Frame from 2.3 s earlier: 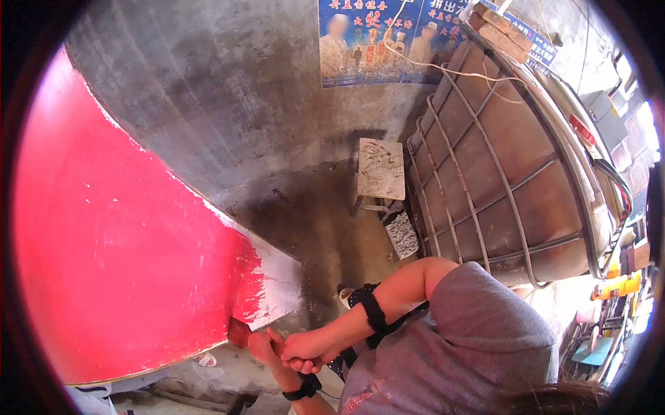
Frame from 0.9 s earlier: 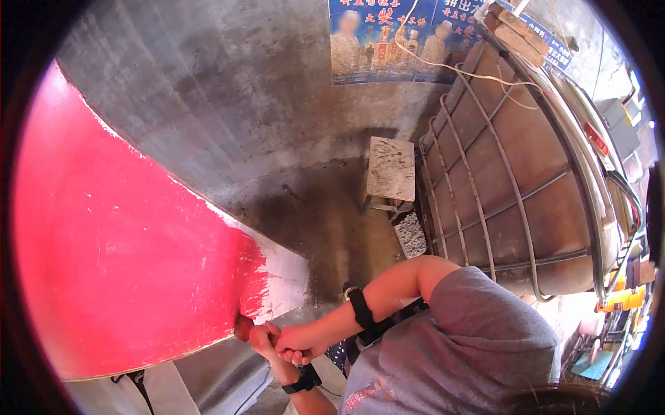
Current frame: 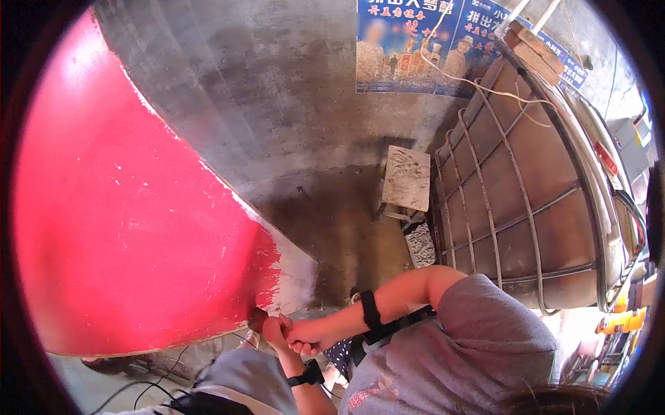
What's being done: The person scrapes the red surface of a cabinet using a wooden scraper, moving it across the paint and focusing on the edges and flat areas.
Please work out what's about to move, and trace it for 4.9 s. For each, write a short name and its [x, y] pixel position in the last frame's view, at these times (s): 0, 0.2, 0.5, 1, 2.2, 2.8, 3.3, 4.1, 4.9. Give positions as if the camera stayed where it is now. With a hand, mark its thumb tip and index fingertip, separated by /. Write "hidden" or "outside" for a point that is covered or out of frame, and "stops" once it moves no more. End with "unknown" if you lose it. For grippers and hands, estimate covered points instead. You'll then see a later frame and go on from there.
wooden scraper: [261, 323] [254, 326] [256, 326] [248, 335] [257, 330] [262, 326] [269, 319] [279, 305] [284, 293]
left hand: [280, 317]/[282, 328] [282, 325]/[284, 335] [285, 319]/[286, 327] [277, 320]/[278, 330] [295, 325]/[292, 330] [296, 323]/[292, 324] [303, 312]/[300, 319] [310, 316]/[308, 308] [313, 303]/[311, 297]
right hand: [285, 345]/[292, 345] [285, 353]/[292, 355] [287, 345]/[290, 350] [282, 344]/[285, 351] [296, 344]/[299, 349] [290, 338]/[294, 343] [299, 330]/[306, 334] [306, 322]/[313, 325] [312, 308]/[320, 311]

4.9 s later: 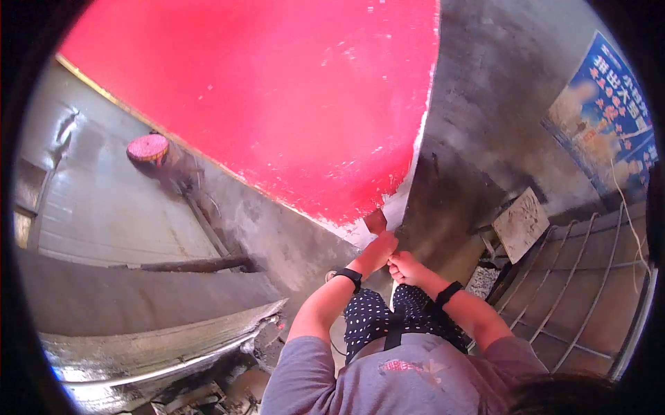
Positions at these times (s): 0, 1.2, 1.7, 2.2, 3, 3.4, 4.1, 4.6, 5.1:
wooden scraper: [377, 225] [396, 208] [398, 215] [395, 217] [397, 208] [407, 202] [428, 183] [429, 171] [437, 173]
left hand: [390, 253]/[392, 247] [412, 247]/[412, 240] [413, 255]/[412, 248] [401, 255]/[401, 249] [400, 248]/[403, 240] [416, 250]/[418, 242] [441, 239]/[439, 234] [450, 221]/[446, 220] [466, 220]/[463, 217]
right hand: [389, 257]/[392, 265] [412, 254]/[413, 257] [414, 261]/[415, 256] [398, 275]/[398, 261] [399, 255]/[400, 244] [413, 264]/[420, 243] [426, 271]/[440, 244] [459, 238]/[448, 229] [475, 238]/[469, 240]

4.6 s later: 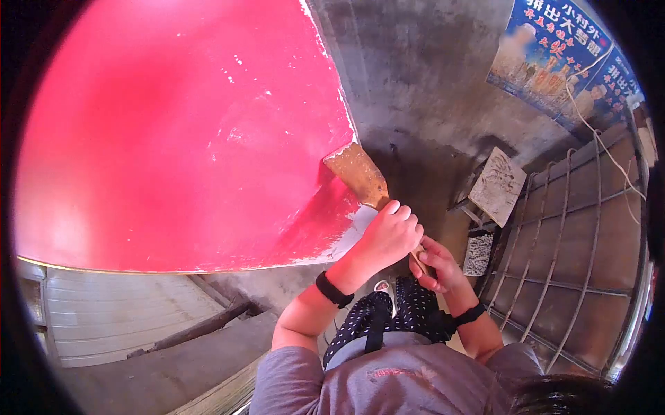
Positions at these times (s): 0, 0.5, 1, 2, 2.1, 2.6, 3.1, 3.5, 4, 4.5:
wooden scraper: [374, 193] [385, 192] [373, 176] [374, 172] [378, 170] [362, 185] [361, 189] [359, 203] [337, 257] [323, 277]
left hand: [411, 236]/[406, 237] [428, 228]/[424, 227] [438, 193]/[432, 181] [406, 161]/[395, 155] [417, 163]/[406, 155] [411, 176]/[396, 162] [420, 184]/[407, 168] [408, 193]/[397, 179] [395, 252]/[392, 242] [379, 285]/[373, 277]
right hand: [424, 252]/[411, 245] [441, 246]/[435, 249] [466, 246]/[454, 219] [421, 189]/[420, 192] [444, 197]/[444, 203] [436, 209]/[434, 215] [447, 227]/[448, 233] [420, 237]/[416, 240] [402, 305]/[383, 311] [366, 336]/[355, 333]

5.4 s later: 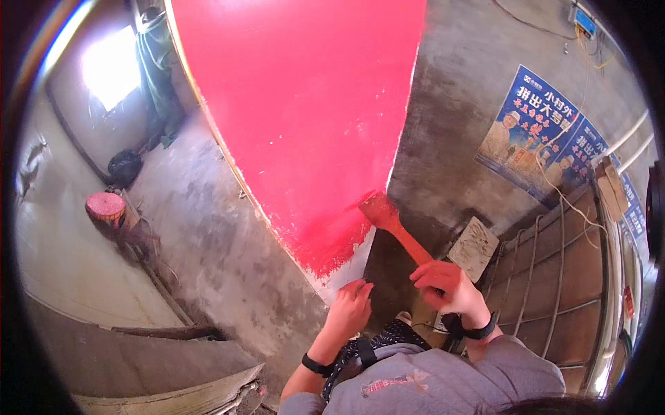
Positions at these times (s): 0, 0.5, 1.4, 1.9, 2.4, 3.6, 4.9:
wooden scraper: [397, 229] [420, 201] [426, 176] [424, 183] [420, 195] [411, 211] [408, 211]
left hand: [367, 303]/[370, 285] [341, 295]/[342, 283] [440, 213]/[456, 196] [454, 231]/[452, 226] [447, 242]/[444, 235] [437, 253]/[433, 248] [442, 237]/[440, 236]
right hand: [427, 291]/[423, 286] [444, 279]/[440, 270] [448, 270]/[445, 264] [447, 267]/[447, 264] [441, 273]/[439, 271] [432, 284]/[432, 281] [453, 245]/[450, 243]

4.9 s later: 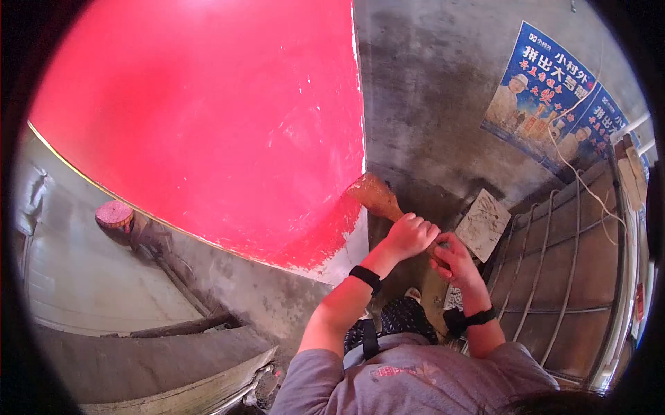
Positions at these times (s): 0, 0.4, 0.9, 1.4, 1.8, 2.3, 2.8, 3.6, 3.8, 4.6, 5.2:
wooden scraper: [387, 206] [373, 234] [377, 214] [376, 221] [376, 217] [375, 217] [365, 240] [357, 252] stops
left hand: [430, 234]/[426, 233] [411, 253]/[407, 252] [421, 242]/[420, 240] [410, 257]/[407, 256] [408, 254]/[406, 251] [407, 254]/[405, 252] [401, 274]/[400, 267] [375, 278]/[376, 276] [377, 281]/[381, 276] [372, 287]/[377, 281] [379, 283]/[380, 279]
right hand: [439, 248]/[436, 244] [413, 260]/[409, 266] [425, 257]/[421, 258] [414, 264]/[410, 268] [415, 261]/[410, 264] [414, 263]/[409, 266] [407, 280]/[403, 286] [375, 286]/[372, 282] [380, 289]/[377, 283] [372, 294]/[371, 286] [380, 291]/[378, 283]

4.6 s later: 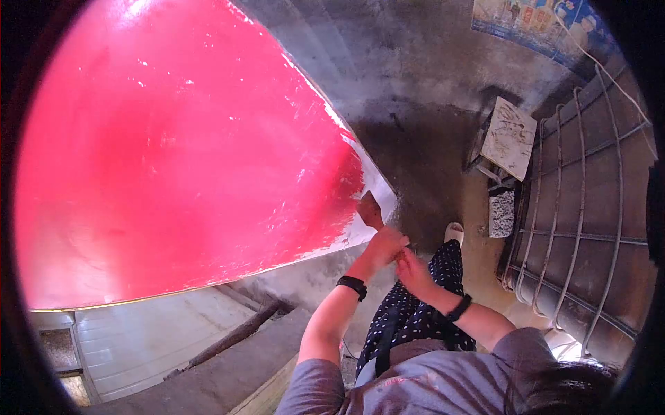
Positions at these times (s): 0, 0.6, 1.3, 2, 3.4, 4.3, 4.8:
wooden scraper: [373, 217] [370, 216] [371, 213] [363, 227] [359, 236] [364, 231] [365, 226]
left hand: [401, 251]/[405, 243] [407, 246]/[406, 242] [405, 244]/[404, 240] [395, 246]/[391, 243] [381, 261]/[382, 256] [394, 259]/[395, 254] [388, 250]/[390, 247]
right hand: [402, 262]/[398, 252] [409, 260]/[404, 249] [404, 257]/[399, 249] [392, 250]/[387, 245] [374, 264]/[374, 262] [393, 265]/[390, 266] [386, 250]/[383, 250]

